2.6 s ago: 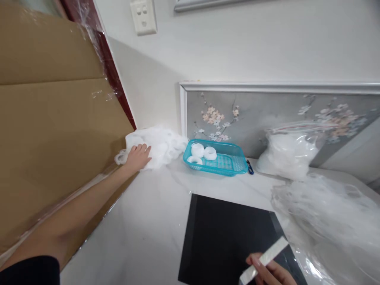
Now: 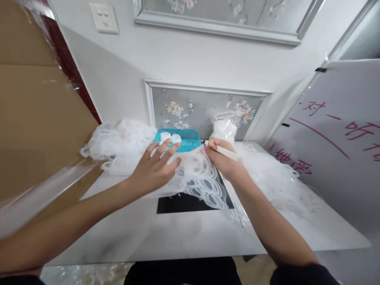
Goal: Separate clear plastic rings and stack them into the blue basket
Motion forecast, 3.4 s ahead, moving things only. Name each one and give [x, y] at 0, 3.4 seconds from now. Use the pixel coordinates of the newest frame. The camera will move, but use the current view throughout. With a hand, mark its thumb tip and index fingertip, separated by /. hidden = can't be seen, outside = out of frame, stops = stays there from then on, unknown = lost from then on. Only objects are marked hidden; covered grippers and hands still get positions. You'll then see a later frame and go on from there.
white pen-like craft knife: [222, 150] [247, 166]
sheet of clear plastic rings: [193, 176] [214, 167]
right hand: [203, 149]/[214, 151] [233, 154]/[241, 163]

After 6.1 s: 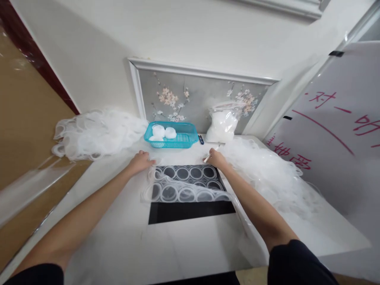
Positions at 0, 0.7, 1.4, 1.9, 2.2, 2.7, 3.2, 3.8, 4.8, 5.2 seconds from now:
white pen-like craft knife: [211, 153] [208, 149] [234, 187] [245, 191] [208, 152] [222, 144] [223, 129] [218, 159] [179, 195] [180, 195]
sheet of clear plastic rings: [185, 180] [184, 172] [186, 184] [188, 193] [186, 192] [186, 181] [184, 165] [188, 181] stops
left hand: [155, 162]/[152, 160] [152, 152]/[152, 149] [140, 227]/[139, 225] [144, 225]/[152, 216] [156, 157]/[152, 154] [152, 140]/[148, 139] [154, 129]/[148, 129] [151, 161]/[154, 162] [148, 232]/[161, 223] [148, 234]/[161, 223]
right hand: [205, 160]/[208, 156] [204, 150]/[205, 148] [221, 190]/[232, 189] [233, 194]/[240, 194] [204, 155]/[208, 151] [220, 141]/[222, 140] [220, 129]/[225, 126] [214, 161]/[216, 160] [164, 203]/[165, 205] [165, 204]/[166, 206]

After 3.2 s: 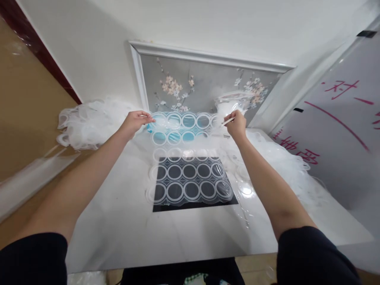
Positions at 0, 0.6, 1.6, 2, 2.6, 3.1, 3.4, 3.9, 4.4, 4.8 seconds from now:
white pen-like craft knife: [229, 120] [222, 152] [182, 185] [183, 186] [186, 226] [213, 180] [204, 194] [202, 197] [216, 166] [208, 182]
sheet of clear plastic rings: [188, 157] [190, 173] stops
left hand: [157, 119]/[151, 119] [154, 153]/[157, 153] [152, 219]/[164, 212] [152, 221]/[164, 212] [153, 221]/[162, 214] [152, 219]/[162, 219] [165, 222]/[175, 212] [169, 219]/[180, 208] [167, 217]/[179, 208] [168, 221]/[179, 213]
right hand: [225, 120]/[231, 117] [218, 154]/[220, 152] [168, 193]/[168, 195] [169, 194]/[169, 196] [170, 212]/[169, 220] [197, 172]/[196, 174] [188, 197]/[190, 199] [184, 198]/[184, 200] [199, 162]/[196, 164] [193, 182]/[192, 184]

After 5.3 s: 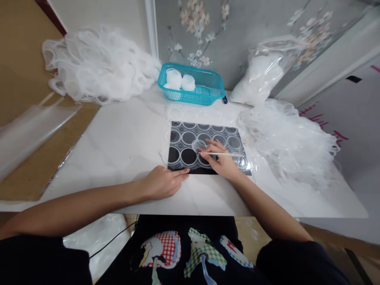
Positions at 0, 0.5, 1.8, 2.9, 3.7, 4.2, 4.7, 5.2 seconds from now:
white pen-like craft knife: [221, 154] [242, 155] [257, 163] [292, 147] [265, 161] [310, 133] [302, 134] [193, 130]
left hand: [178, 182]/[188, 175] [181, 183]/[191, 175] [197, 178]/[207, 169] [212, 177]/[220, 168] [224, 174]/[231, 163] [224, 174]/[231, 165] [194, 168]/[200, 162] [171, 159]/[172, 149]
right hand: [202, 154]/[202, 156] [221, 148]/[218, 151] [238, 151]/[235, 153] [271, 135]/[268, 142] [244, 159]/[241, 160] [296, 124]/[287, 126] [272, 129]/[269, 132] [175, 135]/[178, 141]

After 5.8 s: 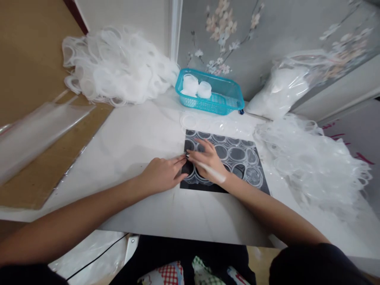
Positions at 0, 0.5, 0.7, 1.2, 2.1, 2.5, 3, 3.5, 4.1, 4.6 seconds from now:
white pen-like craft knife: [207, 168] [236, 151] [231, 152] [232, 152] [240, 153] [252, 156] [247, 152] [246, 154] [287, 141] [340, 150]
left hand: [185, 173]/[186, 159] [196, 173]/[196, 162] [200, 175]/[200, 160] [199, 176]/[199, 161] [199, 176]/[200, 161] [201, 170]/[200, 160] [217, 174]/[216, 160] [216, 175]/[216, 160] [215, 174]/[216, 159] [217, 173]/[211, 162]
right hand: [190, 160]/[186, 163] [215, 147]/[214, 152] [211, 152]/[210, 156] [212, 152]/[210, 155] [232, 134]/[230, 137] [237, 149]/[233, 151] [230, 152]/[231, 156] [227, 153]/[227, 157] [265, 130]/[264, 137] [307, 137]/[310, 143]

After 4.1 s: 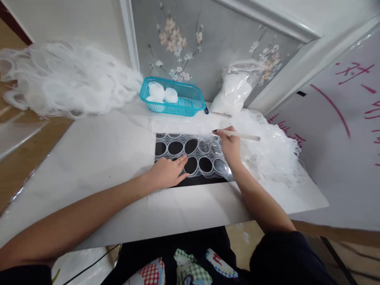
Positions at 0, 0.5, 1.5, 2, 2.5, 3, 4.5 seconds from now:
white pen-like craft knife: [237, 135] [272, 136] [228, 145] [249, 139] [254, 157] [243, 147] [209, 150]
left hand: [187, 173]/[188, 160] [188, 172]/[184, 163] [203, 173]/[201, 161] [202, 174]/[201, 161] [216, 175]/[214, 157] [216, 174]/[215, 158] [167, 194]/[172, 189]
right hand: [220, 128]/[222, 134] [252, 129]/[255, 134] [211, 148]/[209, 150] [231, 132]/[231, 136] [236, 147]/[236, 147] [225, 148]/[223, 152] [193, 156]/[194, 155]

